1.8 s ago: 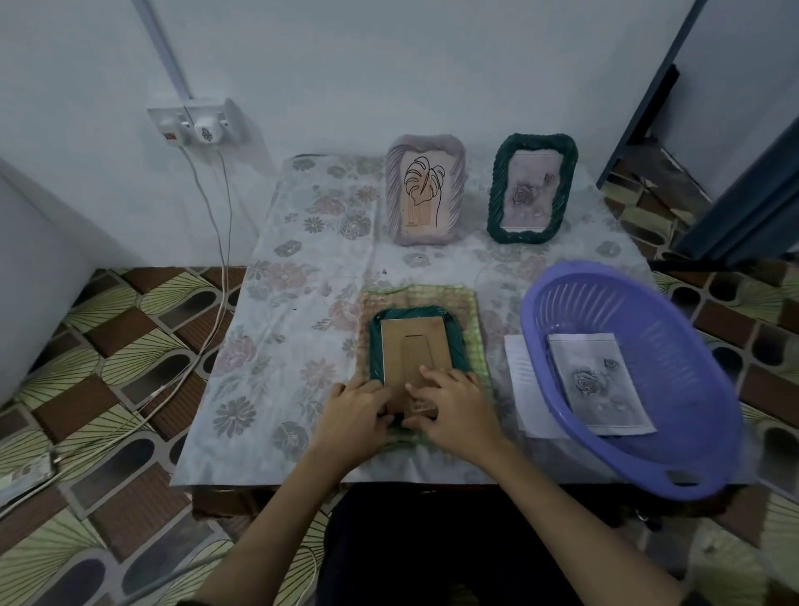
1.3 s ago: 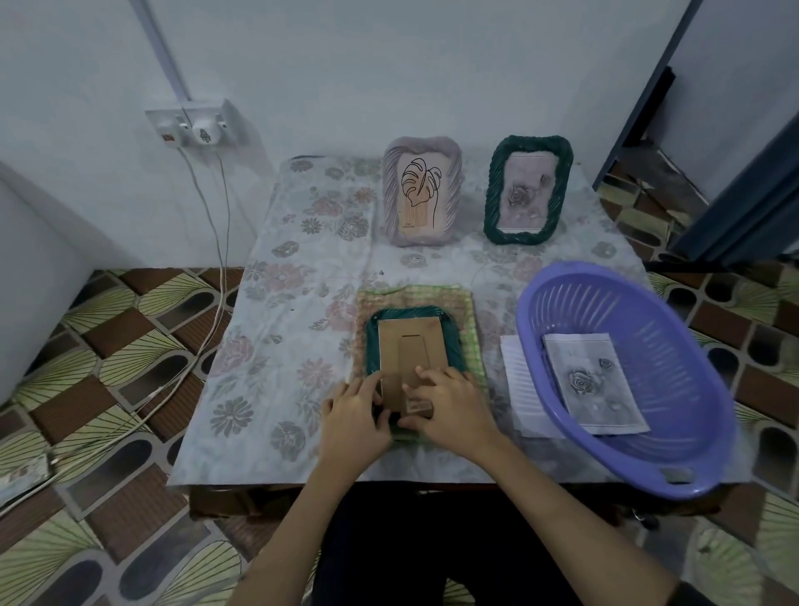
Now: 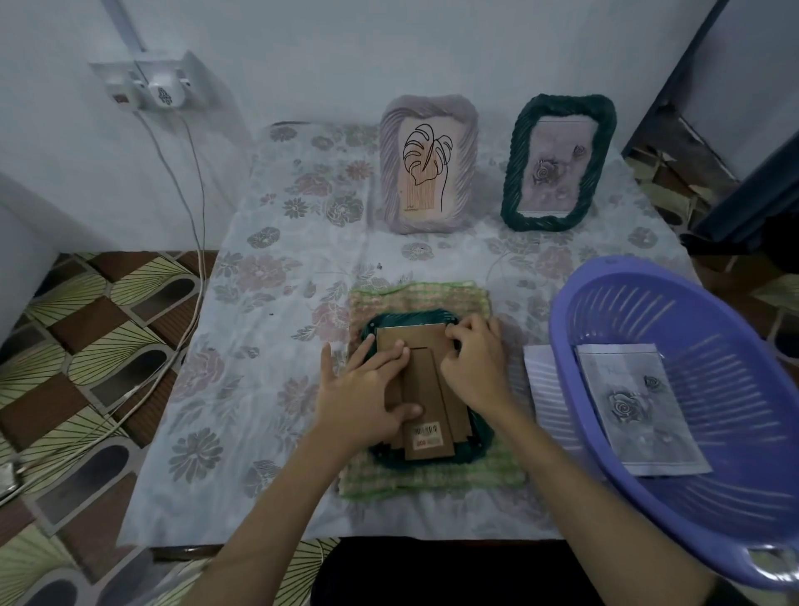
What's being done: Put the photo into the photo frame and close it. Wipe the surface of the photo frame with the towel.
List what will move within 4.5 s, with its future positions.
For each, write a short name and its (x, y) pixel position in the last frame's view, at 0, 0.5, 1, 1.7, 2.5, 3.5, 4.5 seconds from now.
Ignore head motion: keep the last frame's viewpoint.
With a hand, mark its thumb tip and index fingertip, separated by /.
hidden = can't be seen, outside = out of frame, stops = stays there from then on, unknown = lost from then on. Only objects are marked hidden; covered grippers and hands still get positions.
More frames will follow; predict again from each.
green photo frame with cat picture: (422, 387) (419, 387) (421, 387) (415, 382) (260, 421) (230, 437) (400, 444)
green checked towel: (426, 381) (426, 381) (426, 381) (426, 381) (422, 383) (386, 390) (557, 397)
left hand: (425, 394)/(409, 333) (424, 403)/(383, 346) (423, 400)/(383, 342) (413, 395)/(400, 346) (164, 385)/(243, 371) (107, 397)/(202, 369) (277, 378)/(367, 368)
right hand: (455, 350)/(447, 330) (394, 336)/(377, 306) (403, 332)/(382, 324) (471, 355)/(474, 373) (476, 387)/(489, 381) (373, 359)/(370, 355) (572, 352)/(547, 357)

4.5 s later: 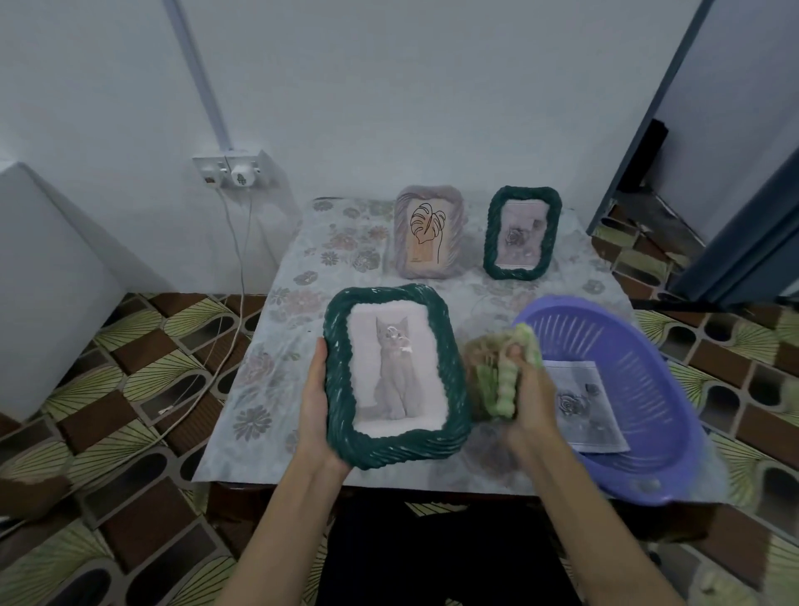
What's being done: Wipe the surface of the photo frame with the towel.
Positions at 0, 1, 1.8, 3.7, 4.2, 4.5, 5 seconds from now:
green photo frame with cat picture: (396, 374) (401, 382) (402, 402) (417, 437) (424, 433) (422, 432) (418, 430)
green checked towel: (498, 371) (493, 344) (512, 321) (491, 334) (483, 310) (478, 309) (470, 303)
left hand: (333, 334)/(380, 330) (342, 335)/(385, 340) (351, 343)/(393, 349) (380, 338)/(419, 346) (394, 337)/(424, 348) unknown
right hand: (505, 341)/(492, 346) (471, 343)/(470, 347) (507, 299)/(497, 301) (461, 312)/(484, 336) (456, 292)/(466, 312) (445, 299)/(453, 314) (437, 284)/(458, 314)

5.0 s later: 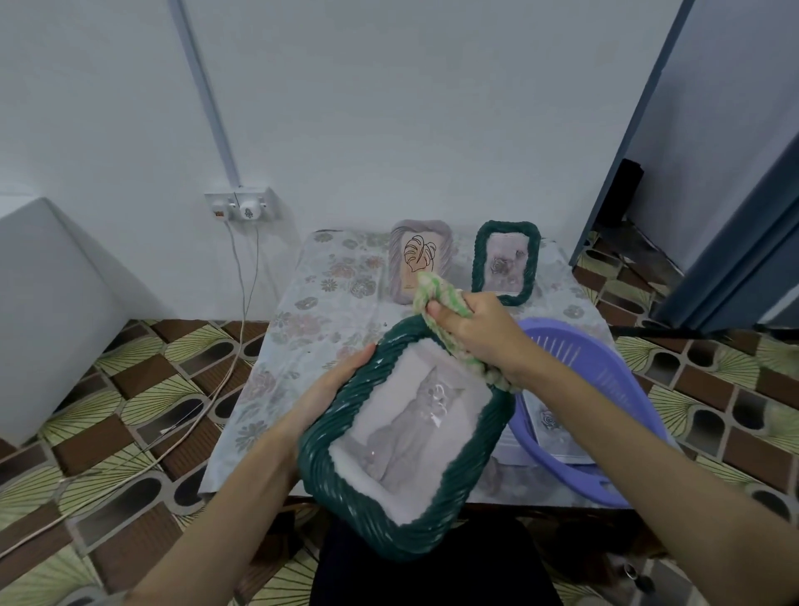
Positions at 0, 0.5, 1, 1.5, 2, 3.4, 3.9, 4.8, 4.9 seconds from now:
green photo frame with cat picture: (408, 432) (436, 391) (369, 378) (377, 379) (366, 357) (382, 393) (390, 409) (394, 413) (391, 400)
green checked towel: (452, 319) (438, 277) (463, 327) (423, 343) (426, 391) (471, 356) (454, 372) (457, 338) (468, 329)
left hand: (377, 350)/(390, 368) (391, 415)/(405, 366) (345, 409)/(343, 351) (358, 407)/(353, 355) (357, 385)/(345, 341) (360, 420)/(351, 366) (364, 435)/(359, 377) (363, 436)/(362, 373) (361, 430)/(360, 371)
right hand: (424, 303)/(442, 328) (411, 274)/(451, 286) (461, 298)/(448, 310) (412, 336)/(415, 316) (418, 375)/(420, 380) (461, 344)/(455, 346) (445, 351)/(443, 353) (444, 315)/(442, 325) (455, 308)/(443, 315)

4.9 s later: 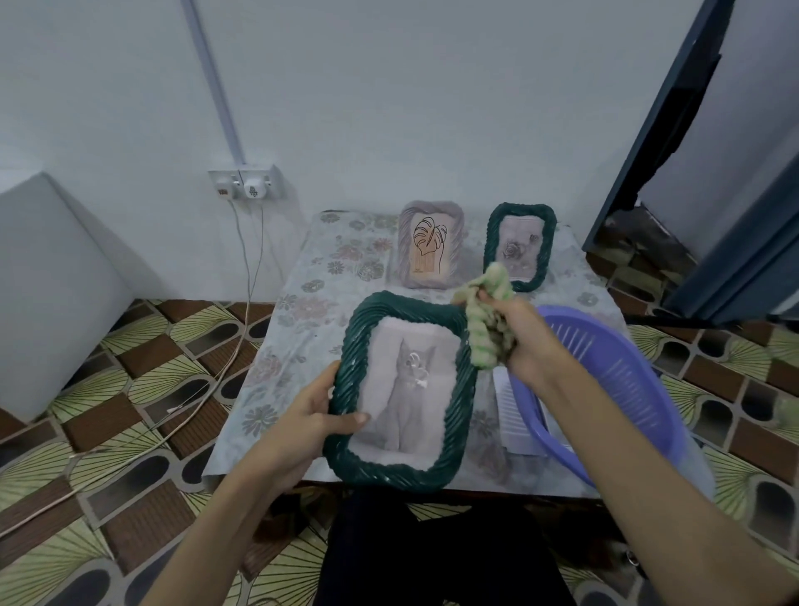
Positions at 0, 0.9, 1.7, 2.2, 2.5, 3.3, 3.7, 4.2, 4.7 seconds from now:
green photo frame with cat picture: (403, 389) (369, 375) (368, 375) (357, 365) (378, 379) (389, 384) (385, 396) (389, 413) (392, 431)
green checked towel: (484, 316) (457, 365) (457, 361) (487, 352) (475, 372) (484, 342) (491, 361) (477, 337) (500, 363)
left hand: (371, 418)/(371, 358) (330, 316)/(315, 281) (324, 311)/(343, 334) (302, 306)/(327, 323) (327, 302)/(340, 340) (345, 318)/(341, 344) (352, 321)/(338, 368) (362, 332)/(369, 361) (381, 336)/(377, 366)
right hand: (471, 294)/(458, 301) (441, 343)/(439, 358) (447, 325)/(446, 339) (482, 334)/(468, 339) (478, 333)/(477, 363) (470, 328)/(471, 317) (471, 336)/(473, 331) (438, 340)/(447, 326) (473, 376)/(445, 347)

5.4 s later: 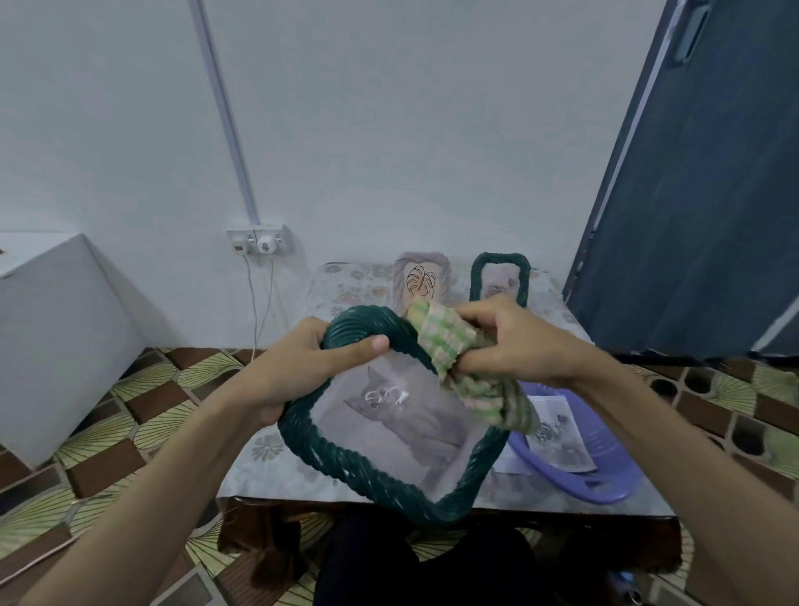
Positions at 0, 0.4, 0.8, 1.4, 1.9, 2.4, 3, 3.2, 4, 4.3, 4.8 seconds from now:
green photo frame with cat picture: (395, 414) (394, 418) (391, 430) (400, 441) (383, 339) (388, 369) (386, 341) (402, 350) (388, 350) (398, 354) (391, 383)
green checked towel: (468, 362) (467, 358) (465, 367) (452, 366) (488, 340) (519, 277) (467, 310) (493, 314) (470, 283) (471, 247) (440, 278)
left hand: (399, 341)/(361, 378) (388, 349)/(373, 374) (384, 359)/(374, 382) (406, 360)/(365, 393) (339, 293)/(359, 307) (369, 299)/(371, 332) (373, 284)/(335, 336) (383, 291)/(341, 345) (394, 293)/(342, 332) (395, 293)/(348, 331) (416, 298)/(349, 328)
right hand: (450, 366)/(429, 347) (448, 353)/(454, 354) (442, 355)/(455, 363) (414, 357)/(414, 343) (469, 317)/(467, 316) (533, 240)/(527, 263) (454, 298)/(454, 266) (500, 294)/(488, 288) (447, 280)/(430, 271) (454, 222)/(461, 239) (414, 252)/(430, 263)

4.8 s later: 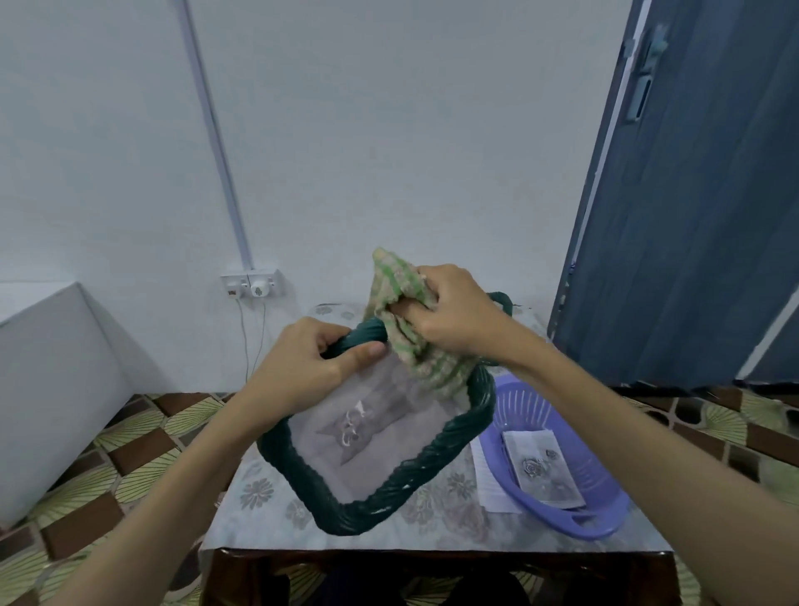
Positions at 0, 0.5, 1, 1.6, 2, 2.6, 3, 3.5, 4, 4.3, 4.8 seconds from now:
green photo frame with cat picture: (373, 421) (357, 385) (402, 360) (392, 341) (387, 350) (383, 353) (381, 352) (400, 361) (389, 360) (382, 357) (377, 353)
green checked towel: (416, 322) (487, 282) (479, 312) (449, 334) (448, 341) (452, 363) (444, 368) (493, 361) (468, 391) (463, 399) (468, 406)
left hand: (394, 342)/(334, 370) (359, 311)/(331, 341) (369, 302)/(354, 355) (352, 290)/(352, 344) (343, 300)/(347, 350) (334, 312)/(341, 335) (336, 312)/(339, 357) (340, 324)/(352, 360) (340, 321)/(349, 347) (333, 319)/(344, 360) (322, 329)/(339, 358)
right hand: (392, 300)/(406, 310) (493, 245)/(480, 255) (483, 280)/(473, 290) (441, 320)/(446, 313) (443, 322)/(447, 316) (439, 358)/(438, 340) (429, 360)/(434, 337) (467, 331)/(469, 343) (468, 354)/(476, 379) (448, 374)/(455, 373) (460, 387)/(450, 382)

